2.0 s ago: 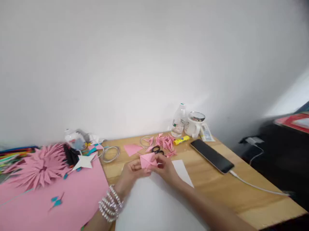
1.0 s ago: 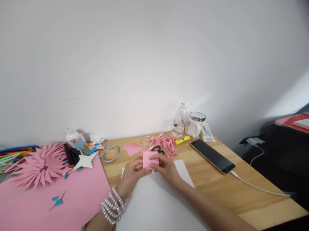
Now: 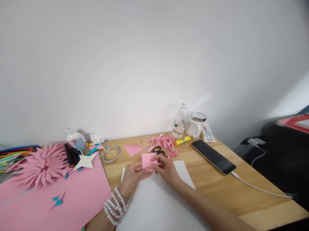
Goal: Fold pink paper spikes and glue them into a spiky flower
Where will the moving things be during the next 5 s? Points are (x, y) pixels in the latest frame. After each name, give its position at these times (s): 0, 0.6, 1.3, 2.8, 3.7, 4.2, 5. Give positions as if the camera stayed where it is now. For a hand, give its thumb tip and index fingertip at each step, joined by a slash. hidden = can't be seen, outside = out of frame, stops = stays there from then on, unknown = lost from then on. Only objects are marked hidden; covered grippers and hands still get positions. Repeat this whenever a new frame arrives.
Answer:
folded pink paper: (149, 160) (149, 161) (144, 158) (147, 167) (150, 170) (150, 175) (146, 170)
left hand: (151, 169)/(152, 166) (150, 169)/(151, 165) (147, 164)/(147, 160) (144, 161)/(147, 159) (149, 166)/(147, 168) (150, 167)/(148, 176) (148, 164)/(147, 168)
right hand: (150, 166)/(153, 162) (152, 170)/(154, 155) (152, 166)/(154, 154) (151, 164)/(153, 160) (153, 162)/(155, 155) (151, 167)/(149, 164) (151, 170)/(148, 171)

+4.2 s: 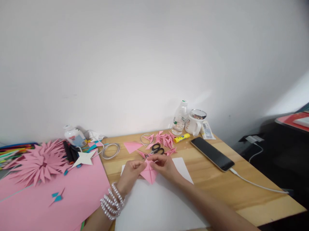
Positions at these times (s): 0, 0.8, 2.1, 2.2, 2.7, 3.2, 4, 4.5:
folded pink paper: (149, 172) (145, 167) (147, 158) (146, 158) (147, 160) (148, 161) stops
left hand: (149, 164)/(147, 173) (146, 161)/(146, 165) (146, 160)/(148, 160) (147, 160)/(148, 161) (145, 159)/(149, 158) (144, 159)/(149, 158) (145, 162)/(147, 164) (147, 163)/(146, 166)
right hand: (150, 164)/(148, 161) (150, 167)/(146, 168) (149, 164)/(150, 166) (149, 164)/(151, 165) (149, 167)/(150, 167) (148, 166)/(146, 163) stops

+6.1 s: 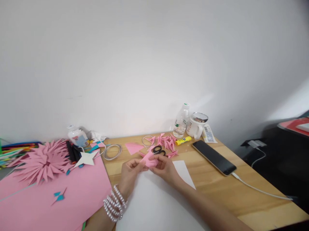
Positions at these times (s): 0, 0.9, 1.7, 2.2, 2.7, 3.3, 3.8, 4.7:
folded pink paper: (150, 160) (148, 167) (149, 175) (150, 175) (150, 175) (148, 171) (148, 170) (152, 173)
left hand: (147, 162)/(147, 164) (150, 163)/(149, 171) (153, 165)/(153, 177) (153, 166)/(150, 179) (155, 167)/(155, 180) (157, 173)/(155, 176) (157, 169)/(156, 178) (152, 165)/(156, 176)
right hand: (151, 168)/(151, 161) (153, 162)/(155, 164) (152, 167)/(149, 168) (152, 169)/(150, 170) (151, 169)/(150, 166) (153, 163)/(152, 167) (153, 166)/(153, 158) (153, 164)/(152, 162)

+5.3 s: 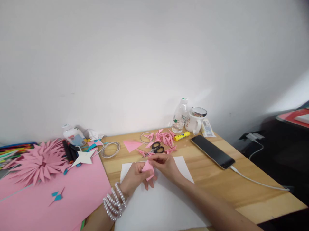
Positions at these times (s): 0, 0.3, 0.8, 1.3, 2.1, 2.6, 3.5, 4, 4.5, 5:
folded pink paper: (149, 169) (147, 168) (148, 167) (149, 168) (147, 166) (145, 165) (149, 171) (150, 171) (148, 165) (145, 162)
left hand: (155, 171)/(154, 175) (155, 171)/(154, 173) (156, 177)/(156, 172) (151, 166)/(155, 173) (152, 168)/(154, 173) (152, 166)/(153, 171) (156, 172)/(156, 176) (157, 172)/(157, 178) (155, 166)/(155, 170) (151, 162)/(150, 162)
right hand: (150, 162)/(149, 161) (151, 168)/(147, 158) (150, 167)/(147, 157) (151, 166)/(147, 157) (150, 167)/(152, 159) (149, 168)/(152, 168) (151, 160)/(152, 162) (150, 161)/(152, 163) (149, 163)/(152, 167) (149, 162)/(148, 163)

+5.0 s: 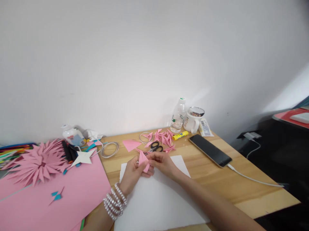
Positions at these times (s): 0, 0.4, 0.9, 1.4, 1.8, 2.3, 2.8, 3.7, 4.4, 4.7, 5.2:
folded pink paper: (144, 161) (143, 160) (147, 161) (147, 162) (147, 164) (146, 163) (147, 163) (147, 166) (146, 163) (146, 160) (147, 154)
left hand: (150, 161)/(149, 161) (149, 161)/(148, 163) (145, 158)/(143, 163) (146, 160)/(143, 157) (147, 161)/(147, 160) (145, 162)/(145, 158) (145, 161)/(146, 159) (148, 162)/(146, 161) (146, 158)/(143, 161) (146, 161)/(145, 163) (142, 159)/(144, 153)
right hand: (147, 161)/(147, 162) (146, 162)/(147, 165) (149, 160)/(147, 150) (150, 158)/(154, 157) (149, 161)/(148, 159) (149, 160)/(149, 158) (150, 159)/(147, 157) (148, 161)/(146, 162) (149, 161)/(150, 160) (148, 162)/(151, 164) (150, 159)/(153, 157)

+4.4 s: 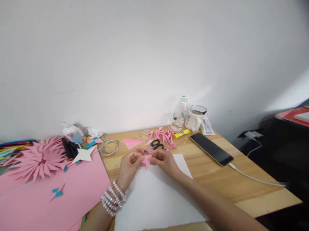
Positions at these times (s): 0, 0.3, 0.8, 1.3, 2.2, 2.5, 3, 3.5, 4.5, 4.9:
folded pink paper: (147, 161) (147, 158) (148, 153) (147, 155) (143, 157) (143, 158) (142, 158) (142, 158) (145, 162) (144, 162)
left hand: (146, 157)/(144, 159) (146, 160)/(146, 162) (143, 157)/(145, 151) (148, 158)/(145, 156) (147, 158)/(145, 160) (147, 158)/(147, 159) (144, 159)/(144, 159) (144, 159)/(143, 161) (146, 161)/(144, 164) (147, 160)/(145, 158)
right hand: (149, 159)/(151, 158) (149, 161)/(151, 162) (150, 158)/(153, 155) (149, 160)/(152, 159) (148, 159)/(149, 159) (149, 159)/(149, 155) (150, 160)/(148, 162) (151, 160)/(147, 162) (148, 160)/(151, 168) (147, 162)/(151, 169)

